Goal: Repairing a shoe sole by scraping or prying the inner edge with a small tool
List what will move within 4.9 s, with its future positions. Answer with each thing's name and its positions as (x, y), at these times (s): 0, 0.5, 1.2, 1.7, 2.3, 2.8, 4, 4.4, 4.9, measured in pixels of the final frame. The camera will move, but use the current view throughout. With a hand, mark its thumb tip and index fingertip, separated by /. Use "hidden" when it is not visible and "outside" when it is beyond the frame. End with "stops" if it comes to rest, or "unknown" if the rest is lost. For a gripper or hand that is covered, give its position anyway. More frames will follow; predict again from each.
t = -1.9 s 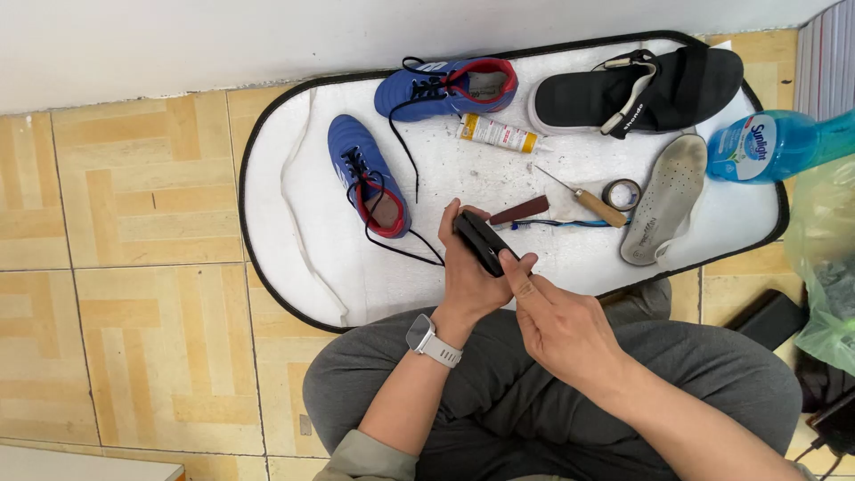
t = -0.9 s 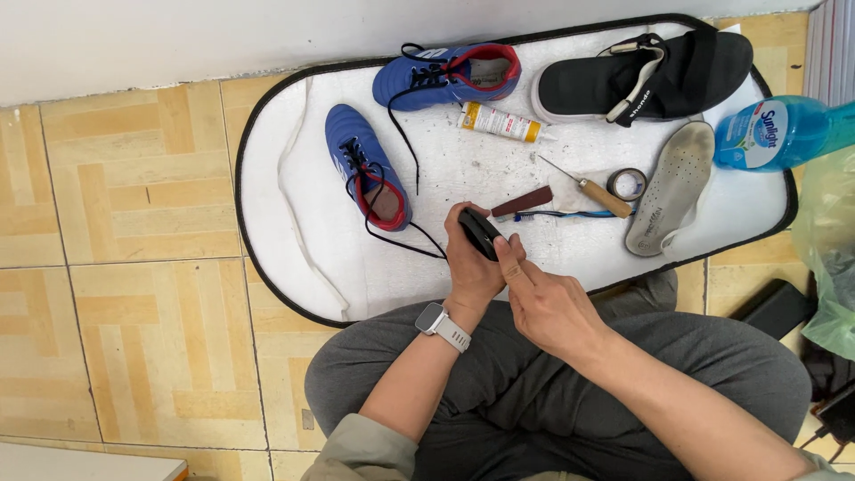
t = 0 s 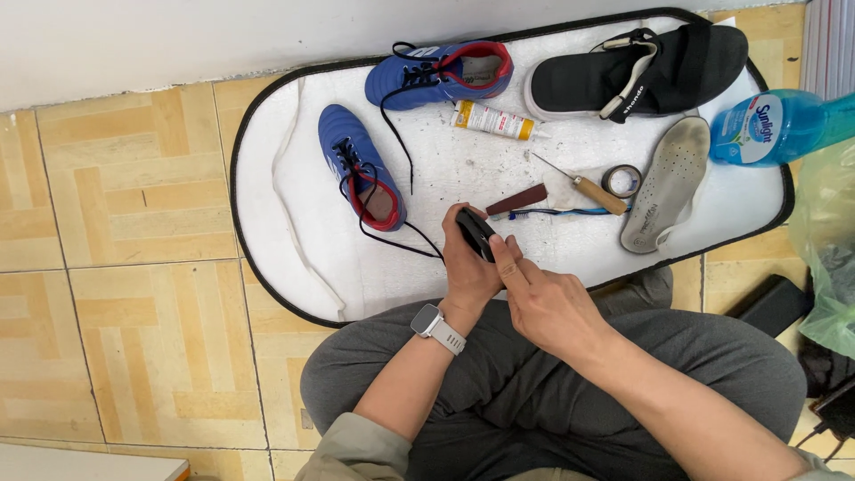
right hand: (512, 278)/(487, 235) (512, 281)/(493, 231) (511, 275)/(493, 227) (510, 274)/(493, 227) (516, 273)/(493, 234) (527, 288)/(500, 252) (523, 281)/(498, 241) stops

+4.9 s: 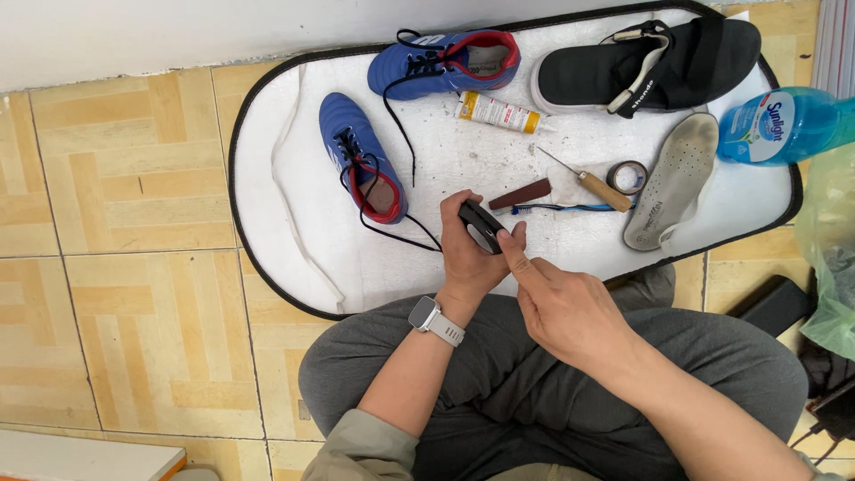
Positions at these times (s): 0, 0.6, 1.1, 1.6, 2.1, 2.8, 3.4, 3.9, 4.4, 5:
wooden-handled scraping tool: (492, 232) hidden hidden hidden (491, 231) (508, 246) (505, 247) (515, 263) (506, 246) (506, 249)
left hand: (519, 222)/(467, 192) (521, 239)/(484, 185) (459, 199)/(493, 194) (458, 198)/(491, 201) (443, 196)/(479, 199) stops
right hand: (527, 278)/(502, 237) (533, 275)/(512, 237) (535, 268)/(503, 227) (531, 267)/(493, 230) (529, 268)/(490, 235) (522, 271)/(519, 270) (520, 272)/(515, 266) (529, 283)/(526, 279) (519, 275)/(513, 261) (519, 277)/(516, 265)

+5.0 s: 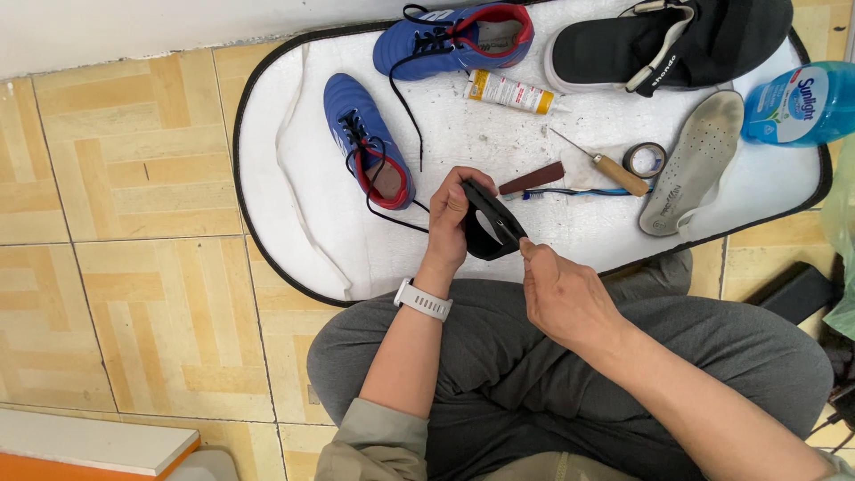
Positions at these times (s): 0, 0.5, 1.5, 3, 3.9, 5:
black rubber slide sandal: (490, 218) (490, 216) (495, 219) (519, 212) (462, 194) (400, 193)
wooden-handled scraping tool: (516, 237) (517, 236) (520, 238) (638, 223) (650, 217) (479, 295)
left hand: (453, 181)/(491, 185) (446, 178)/(484, 182) (460, 184)/(498, 187) (391, 200)/(444, 187) (441, 212)/(485, 214) (382, 217)/(434, 228)
right hand: (529, 266)/(526, 253) (532, 265)/(528, 256) (532, 271)/(531, 257) (606, 176)/(597, 176) (654, 191)/(619, 181) (498, 322)/(485, 297)

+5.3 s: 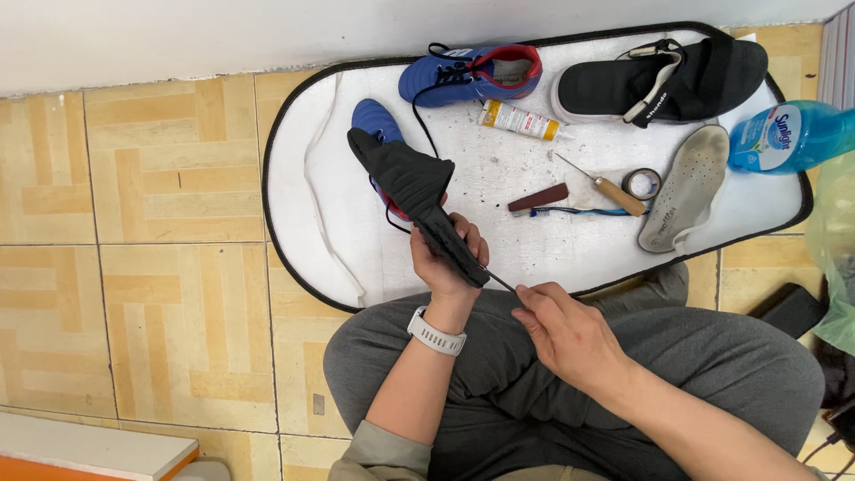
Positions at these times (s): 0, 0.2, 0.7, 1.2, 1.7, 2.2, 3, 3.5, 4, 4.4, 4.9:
black rubber slide sandal: (421, 200) (418, 200) (417, 201) (415, 203) (438, 204) (426, 203) (442, 202) (431, 199) (445, 201) (436, 198) (419, 191)
wooden-handled scraping tool: (506, 286) (502, 287) (502, 285) (502, 283) (507, 272) (506, 281) (511, 271) (511, 280) (513, 272) (513, 281) (587, 258)
left hand: (403, 222)/(450, 230) (415, 226)/(444, 198) (416, 225)/(442, 199) (415, 229)/(440, 202) (428, 230)/(468, 235) (417, 227)/(450, 230) (428, 221)/(462, 236) (419, 226)/(452, 223) (431, 228)/(465, 229) (423, 223)/(457, 222) (400, 210)/(448, 220)
right hand: (516, 311)/(515, 293) (528, 317)/(516, 288) (525, 316)/(516, 286) (525, 314)/(513, 287) (521, 298)/(512, 283) (523, 311)/(516, 287) (522, 295)/(515, 280) (528, 308)/(520, 286) (530, 301)/(521, 277) (531, 309)/(524, 288) (602, 275)/(583, 264)

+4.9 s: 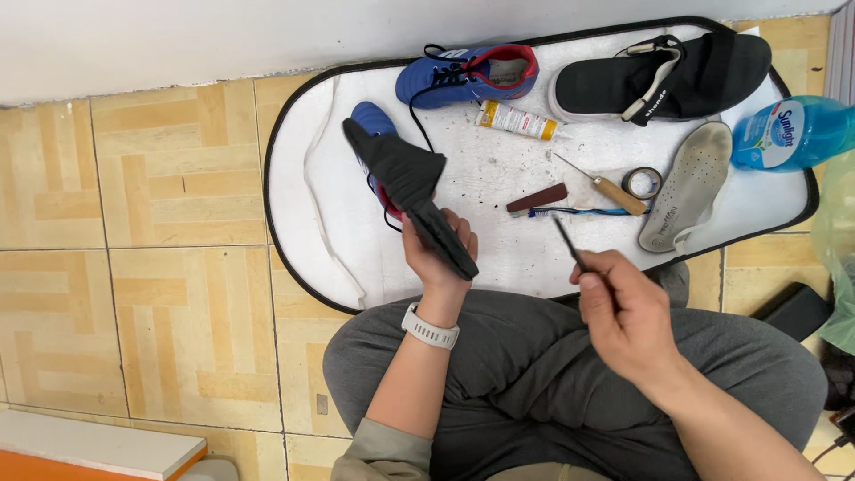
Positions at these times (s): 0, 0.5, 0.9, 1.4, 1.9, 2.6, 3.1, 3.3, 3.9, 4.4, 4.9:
black rubber slide sandal: (413, 194) (495, 199) (547, 199) (572, 220) (567, 232) (512, 210) (494, 206) (442, 200) (409, 206) stops
wooden-handled scraping tool: (578, 261) (632, 246) (642, 230) (633, 217) (634, 223) (552, 268) (533, 260) (525, 278) (503, 288) stops
left hand: (394, 213)/(441, 223) (470, 224)/(476, 188) (536, 238)/(498, 213) (569, 280)/(541, 262) (542, 245)/(548, 238) (504, 228)/(513, 233) (490, 220)/(513, 229) (444, 219)/(469, 214) (419, 226)/(437, 232) stops
right hand: (593, 278)/(575, 267) (606, 249)/(606, 214) (597, 233)/(625, 180) (588, 224)/(638, 157) (614, 214)/(620, 165) (511, 291)/(536, 224) (547, 269)/(536, 240) (537, 291)/(533, 283) (510, 307)/(514, 302) (509, 309)/(514, 303) (515, 312)/(519, 299)

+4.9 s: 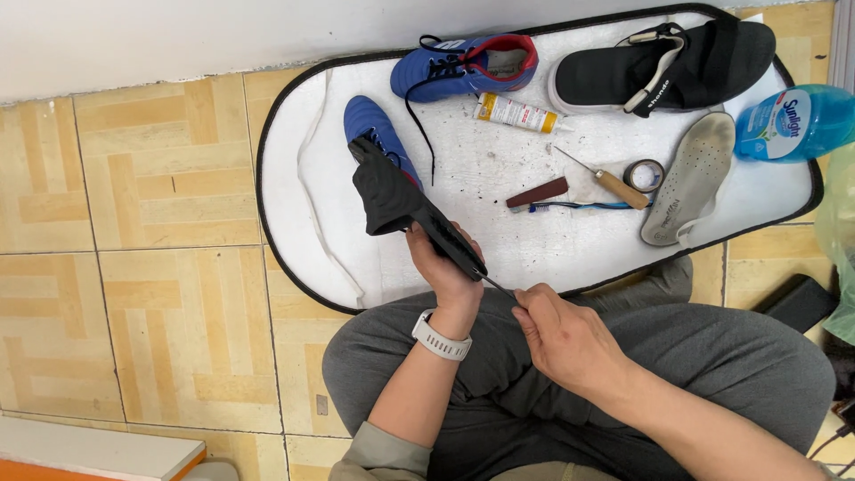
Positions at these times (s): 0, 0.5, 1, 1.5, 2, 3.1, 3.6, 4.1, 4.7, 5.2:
black rubber slide sandal: (407, 206) (412, 203) (409, 201) (391, 202) (383, 200) (402, 200) (387, 198) (388, 196) (385, 195) (378, 196)
wooden-handled scraping tool: (506, 291) (508, 296) (514, 301) (512, 298) (511, 310) (509, 311) (509, 305) (509, 300) (507, 301) (515, 308)
left hand: (416, 226)/(437, 228) (424, 224)/(434, 224) (417, 220)/(442, 229) (400, 219)/(425, 227) (395, 221)/(422, 229) (411, 219)/(426, 227) (400, 218)/(428, 224) (401, 220)/(415, 222) (398, 219)/(409, 219) (387, 219)/(409, 224)
right hand: (520, 313)/(523, 300) (515, 314)/(518, 302) (512, 316)/(506, 294) (522, 322)/(511, 273) (521, 341)/(529, 305) (516, 338)/(522, 306) (521, 331)/(522, 305) (519, 329)/(521, 293) (518, 329)/(521, 293) (525, 334)/(530, 299)

